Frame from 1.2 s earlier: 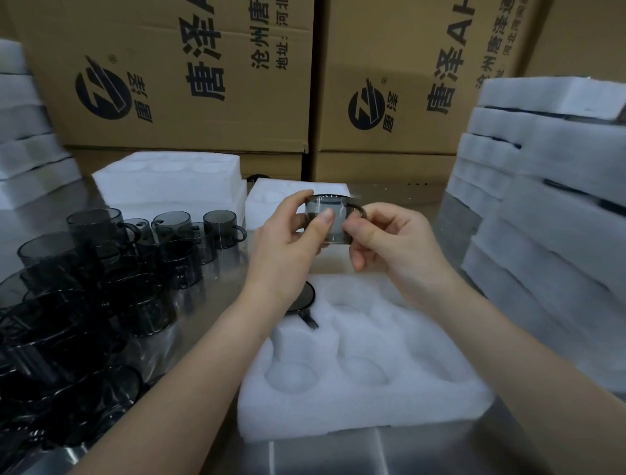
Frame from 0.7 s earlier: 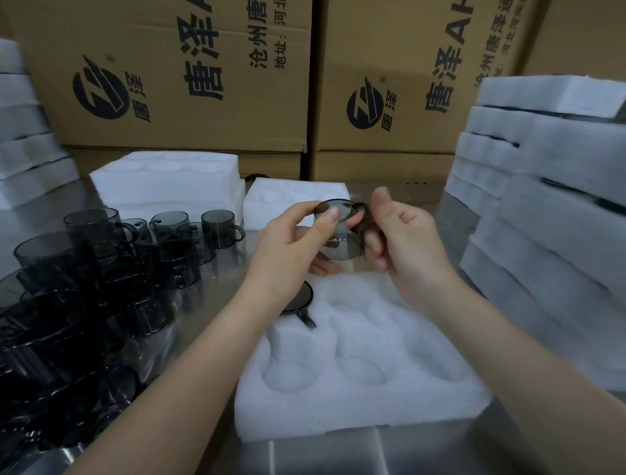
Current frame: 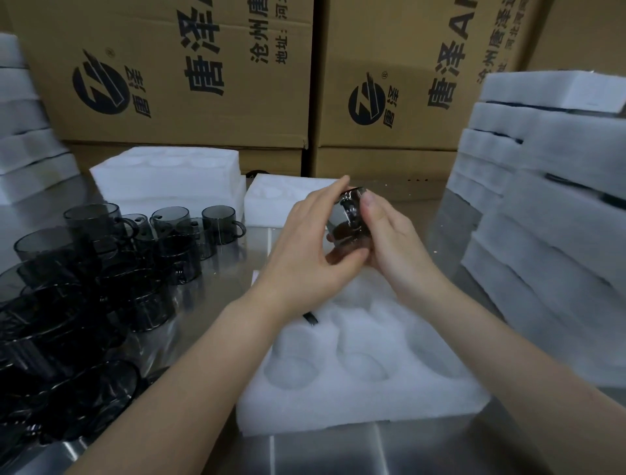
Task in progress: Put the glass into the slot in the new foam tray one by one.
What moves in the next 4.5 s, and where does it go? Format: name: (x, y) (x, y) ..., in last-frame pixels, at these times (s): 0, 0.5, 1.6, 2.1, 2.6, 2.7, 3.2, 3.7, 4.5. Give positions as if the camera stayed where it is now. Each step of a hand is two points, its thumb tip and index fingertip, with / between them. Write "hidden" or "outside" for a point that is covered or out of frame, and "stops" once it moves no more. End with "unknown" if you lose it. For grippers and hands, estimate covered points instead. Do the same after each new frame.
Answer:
small smoky glass cup with handle: (348, 219) (352, 222) (350, 228) (360, 237) (356, 232) (352, 228) (345, 229) (358, 238) (348, 281)
left hand: (365, 245)/(351, 183) (350, 255)/(355, 197) (374, 249)/(338, 173) (363, 265)/(367, 194) (359, 255)/(363, 190) (352, 250)/(353, 187) (351, 251)/(348, 196) (336, 259)/(370, 219) (282, 234)/(302, 218)
right hand: (357, 192)/(335, 196) (371, 194)/(335, 211) (353, 212)/(329, 212) (354, 204)/(329, 221) (362, 201)/(333, 206) (361, 201)/(335, 200) (359, 201)/(338, 213) (357, 201)/(333, 235) (327, 306)/(310, 261)

